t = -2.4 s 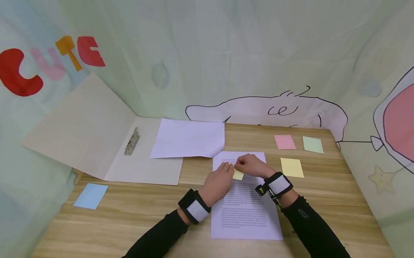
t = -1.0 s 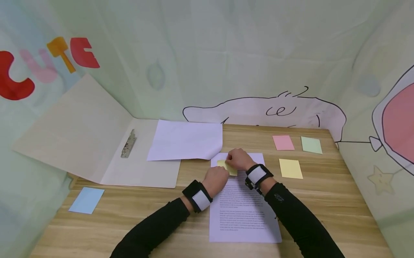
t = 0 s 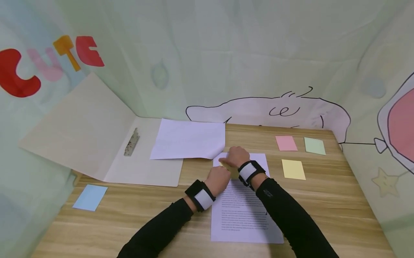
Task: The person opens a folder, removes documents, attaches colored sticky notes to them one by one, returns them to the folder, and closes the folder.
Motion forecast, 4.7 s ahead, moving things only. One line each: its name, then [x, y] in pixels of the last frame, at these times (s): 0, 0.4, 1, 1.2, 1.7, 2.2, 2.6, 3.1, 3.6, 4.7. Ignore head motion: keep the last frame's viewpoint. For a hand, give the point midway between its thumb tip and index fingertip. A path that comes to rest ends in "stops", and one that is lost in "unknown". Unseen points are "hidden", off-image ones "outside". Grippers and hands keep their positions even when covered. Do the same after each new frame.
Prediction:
blue sticky note pad: [90, 197] [90, 197] [90, 197] [90, 197] [90, 197] [90, 197] [90, 197] [90, 197] [103, 193] [121, 197]
left hand: [217, 176] [217, 176] [217, 176] [218, 177] [219, 182] [215, 181] [175, 177] [115, 183] [93, 189] [111, 185]
right hand: [218, 160] [220, 159] [227, 160] [229, 160] [233, 161] [234, 161] [236, 163] [244, 168] [251, 168] [260, 165]

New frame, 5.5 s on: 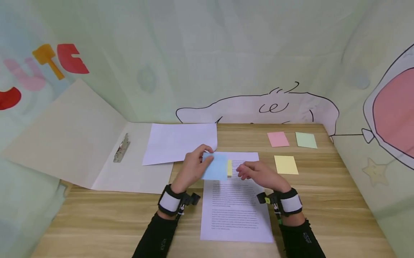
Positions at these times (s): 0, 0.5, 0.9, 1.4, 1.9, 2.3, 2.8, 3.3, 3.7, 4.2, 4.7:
blue sticky note pad: [215, 166] [234, 162] [236, 161] [236, 162] [235, 165] [238, 169] [236, 168] [236, 168] [238, 167] [239, 166] [240, 164]
blue sticky note: hidden hidden hidden hidden hidden hidden hidden [223, 160] [226, 159] [222, 155] [218, 152]
left hand: [204, 155] [223, 162] [228, 173] [227, 166] [228, 162] [227, 162] [224, 160] [222, 159] [218, 160] [214, 152] [209, 152]
right hand: [229, 170] [227, 164] [228, 164] [227, 168] [227, 168] [227, 163] [230, 166] [233, 166] [234, 166] [237, 166] [240, 165]

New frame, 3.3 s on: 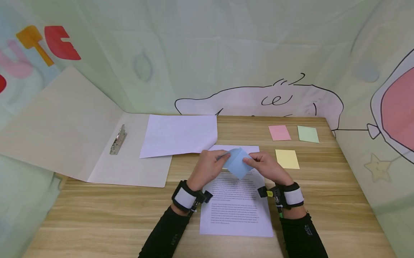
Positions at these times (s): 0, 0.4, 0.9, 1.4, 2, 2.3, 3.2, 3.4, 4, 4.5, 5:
blue sticky note pad: [239, 164] [241, 164] [241, 162] [243, 161] [267, 154] [285, 152] [314, 160] stops
blue sticky note: [224, 155] [228, 155] [223, 150] [219, 147] [222, 166] [232, 179] [240, 190] [240, 190] [246, 192] [252, 193] [251, 197]
left hand: [224, 154] [219, 155] [215, 147] [210, 147] [217, 163] [223, 176] [227, 186] [227, 187] [232, 189] [237, 189] [235, 198]
right hand: [235, 161] [236, 161] [238, 161] [241, 161] [263, 153] [282, 151] [313, 164] [314, 165] [281, 162] [243, 183] [241, 190]

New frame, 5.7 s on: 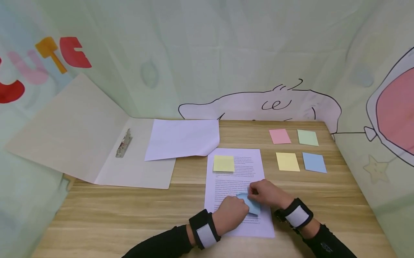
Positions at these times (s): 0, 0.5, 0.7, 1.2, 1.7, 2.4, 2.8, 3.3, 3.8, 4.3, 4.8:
blue sticky note: [250, 204] [252, 204] [252, 205] [249, 205] [247, 208] [243, 207] stops
left hand: [234, 209] [234, 210] [234, 211] [235, 211] [234, 211] [233, 211] [231, 211] [215, 180] [181, 159] [169, 150] [159, 135]
right hand: [241, 195] [239, 195] [236, 193] [233, 190] [235, 190] [247, 192] [254, 193] [250, 191] [245, 199] [243, 216] [244, 222]

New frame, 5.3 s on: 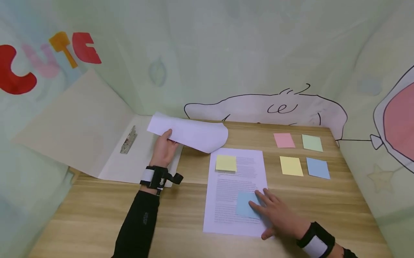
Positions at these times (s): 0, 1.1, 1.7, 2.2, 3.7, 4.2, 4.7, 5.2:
stapled printed document: [237, 190] [235, 171] stops
left hand: [166, 128] [203, 155] [210, 177] [208, 184] [208, 178] [200, 169] [209, 171] [211, 167]
right hand: [246, 220] [244, 204] [242, 194] [257, 198] [241, 201] [240, 193] stops

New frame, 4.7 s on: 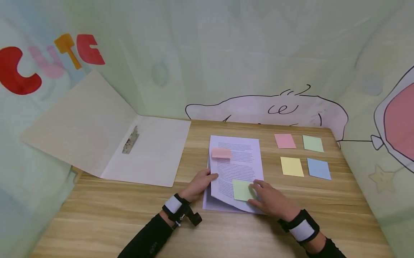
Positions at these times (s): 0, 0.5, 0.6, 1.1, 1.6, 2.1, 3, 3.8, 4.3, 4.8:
stapled printed document: [237, 173] [237, 171] [237, 171] [236, 173] [234, 165] [238, 164] [243, 163] [247, 164] stops
white folder with metal clip: [122, 144] [122, 144] [122, 144] [122, 144] [122, 144] [122, 144] [122, 144] [121, 145] [127, 145] [136, 149]
left hand: [210, 171] [212, 167] [212, 166] [209, 177] [205, 172] [207, 170] [133, 173] [90, 171] [95, 168] [111, 175]
right hand: [241, 193] [241, 193] [240, 194] [242, 192] [253, 180] [255, 176] [260, 172] [265, 173] stops

